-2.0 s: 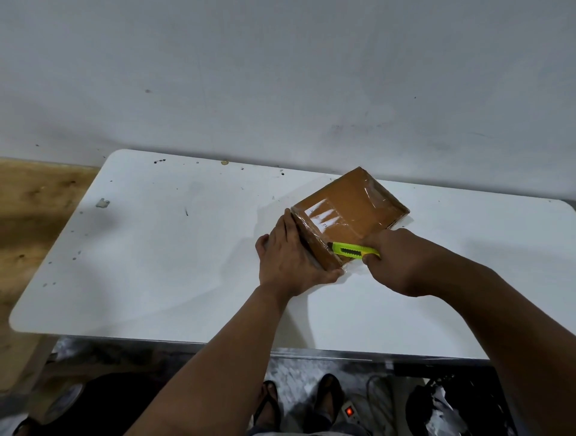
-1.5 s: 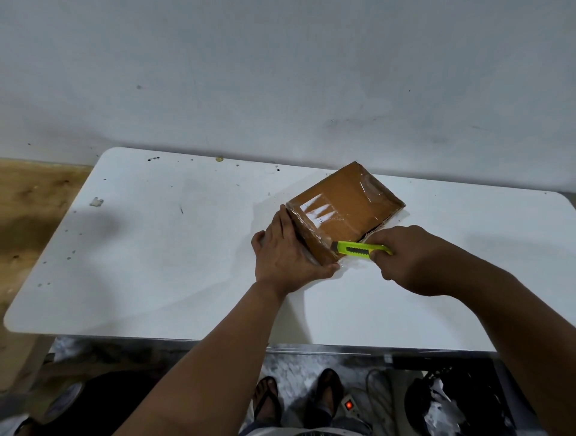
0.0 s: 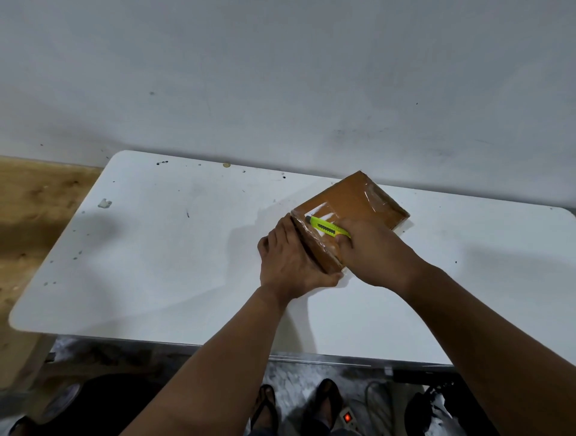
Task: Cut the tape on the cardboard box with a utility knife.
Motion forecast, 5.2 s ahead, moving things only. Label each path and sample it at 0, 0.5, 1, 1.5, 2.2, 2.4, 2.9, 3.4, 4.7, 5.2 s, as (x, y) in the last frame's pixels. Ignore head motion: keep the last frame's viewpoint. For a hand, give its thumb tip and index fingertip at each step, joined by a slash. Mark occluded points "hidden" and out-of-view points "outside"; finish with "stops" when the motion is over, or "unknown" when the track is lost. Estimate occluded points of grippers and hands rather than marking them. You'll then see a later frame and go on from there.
yellow-green utility knife: (329, 228) (331, 235) (352, 257) (371, 266) (367, 228) (375, 230) (372, 221) (329, 226) (332, 242) (348, 256)
left hand: (343, 272)/(291, 218) (343, 271)/(293, 220) (344, 272)/(290, 217) (339, 273)/(290, 212) (314, 224)/(317, 213) (314, 203)/(322, 212) (316, 242)/(298, 199) (319, 272)/(300, 199) (330, 265)/(291, 193) (328, 269)/(301, 194)
right hand: (336, 230)/(333, 228) (338, 240)/(334, 235) (360, 258)/(352, 247) (384, 267)/(382, 276) (373, 238)/(369, 226) (381, 241)/(379, 219) (379, 229)/(378, 205) (337, 227)/(324, 218) (342, 244)/(324, 230) (359, 256)/(358, 266)

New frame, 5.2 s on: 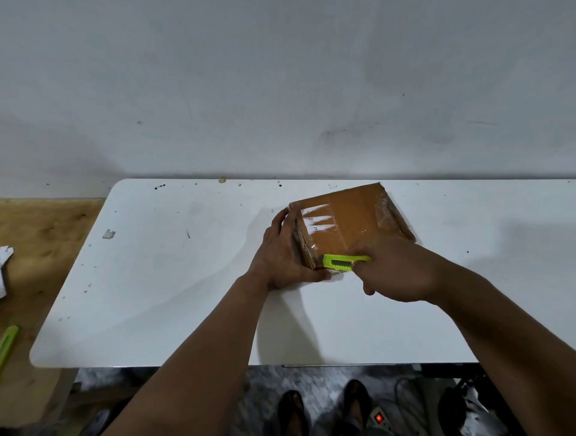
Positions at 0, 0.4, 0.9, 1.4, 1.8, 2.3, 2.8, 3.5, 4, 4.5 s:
taped brown cardboard box: (349, 227) (348, 232) (348, 236) (352, 236) (352, 241) (358, 251) (360, 253) (343, 222) stops
yellow-green utility knife: (347, 263) (347, 218) (350, 221) (332, 219) (344, 215) (391, 215) (401, 218) (428, 250) (410, 287) (397, 289)
left hand: (330, 276)/(296, 202) (313, 241)/(298, 203) (311, 247)/(301, 203) (308, 271)/(297, 209) (314, 267)/(308, 209) (322, 274)/(313, 199) (324, 256)/(316, 204) (361, 248)/(362, 248) (360, 249)/(367, 249) (359, 250)/(368, 250)
right hand: (358, 262)/(357, 273) (336, 243)/(346, 215) (353, 240)/(363, 234) (319, 261)/(342, 230) (338, 251)/(357, 223) (396, 247)/(409, 230) (400, 253)/(410, 237) (426, 262)/(425, 262) (411, 308)/(409, 289) (410, 316)/(406, 290)

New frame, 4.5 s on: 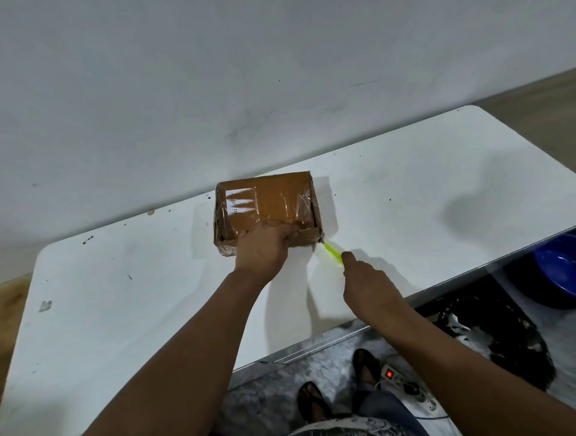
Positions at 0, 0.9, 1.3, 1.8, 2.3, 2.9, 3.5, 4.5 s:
taped brown cardboard box: (267, 211) (272, 205) (270, 200) (267, 200) (265, 201) (257, 202) (247, 209) (250, 208)
yellow-green utility knife: (336, 254) (347, 224) (353, 236) (312, 257) (307, 257) (316, 260) (300, 210) (311, 257)
left hand: (289, 232)/(299, 230) (224, 238)/(240, 217) (255, 236)/(262, 234) (262, 235)/(268, 230) (262, 236)/(271, 232) (268, 234)/(269, 224) (240, 245)/(256, 218) (274, 228)/(276, 222)
right hand: (352, 275)/(344, 252) (359, 235)/(356, 225) (359, 248)/(358, 238) (318, 271)/(315, 256) (317, 273)/(315, 261) (326, 272)/(329, 272) (301, 228)/(308, 228) (313, 273)/(314, 262)

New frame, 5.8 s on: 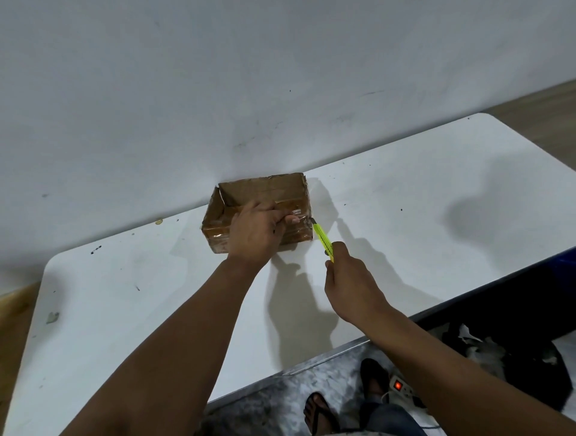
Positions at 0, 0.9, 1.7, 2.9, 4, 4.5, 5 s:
taped brown cardboard box: (259, 209) (254, 219) (265, 236) (260, 228) (256, 225) stops
yellow-green utility knife: (324, 241) (326, 248) (322, 213) (327, 206) (328, 192) (334, 200) (329, 268)
left hand: (291, 215)/(291, 215) (295, 212)/(285, 201) (296, 221)/(277, 209) (301, 219)/(292, 173) (282, 262)/(303, 230) (282, 264)/(303, 229) (303, 266)/(299, 232)
right hand: (327, 261)/(329, 256) (330, 266)/(332, 261) (312, 224)/(324, 234) (302, 220)/(316, 222) (305, 211)/(317, 209) (312, 216)/(324, 213) (333, 282)/(336, 282)

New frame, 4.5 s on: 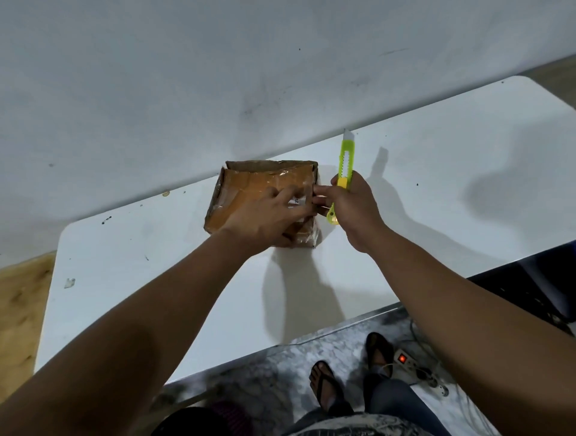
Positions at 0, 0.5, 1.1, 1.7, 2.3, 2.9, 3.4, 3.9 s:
taped brown cardboard box: (265, 200) (261, 198) (263, 195) (262, 194) (256, 195) (252, 196) stops
yellow-green utility knife: (344, 173) (336, 244) (331, 247) (329, 241) (327, 238) (318, 228) (323, 237) (351, 231)
left hand: (288, 239)/(310, 203) (309, 242)/(305, 207) (308, 241)/(305, 208) (306, 236)/(303, 205) (306, 231)/(304, 205) (301, 229)/(302, 200) (302, 227)/(303, 199) (305, 223)/(302, 176)
right hand: (319, 190)/(332, 187) (339, 259)/(342, 259) (334, 261)/(335, 256) (338, 253)/(339, 253) (338, 255)/(340, 256) (337, 243)/(334, 241) (336, 253)/(336, 251) (357, 248)/(367, 257)

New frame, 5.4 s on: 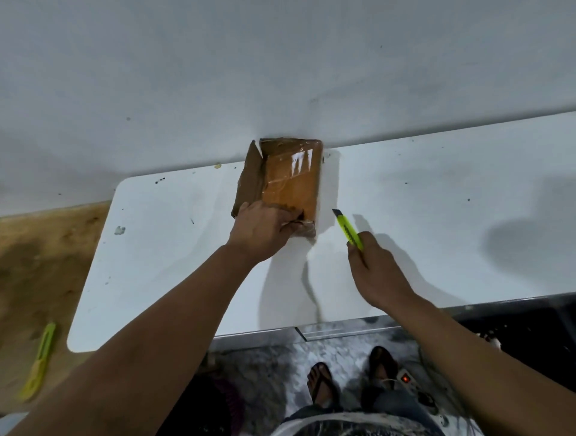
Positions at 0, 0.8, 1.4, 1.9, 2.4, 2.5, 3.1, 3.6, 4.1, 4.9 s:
yellow-green utility knife: (349, 232) (328, 237) (334, 237) (332, 235) (328, 236) (327, 237) (326, 240) (357, 233) (368, 216) (373, 222)
right hand: (349, 244)/(355, 254) (337, 256)/(339, 250) (340, 253)/(343, 256) (337, 252)/(342, 253) (335, 251)/(339, 252) (336, 251)/(338, 251) (335, 258)/(338, 256) (361, 241)/(365, 257) (367, 210)/(357, 221) (377, 231)/(362, 225)

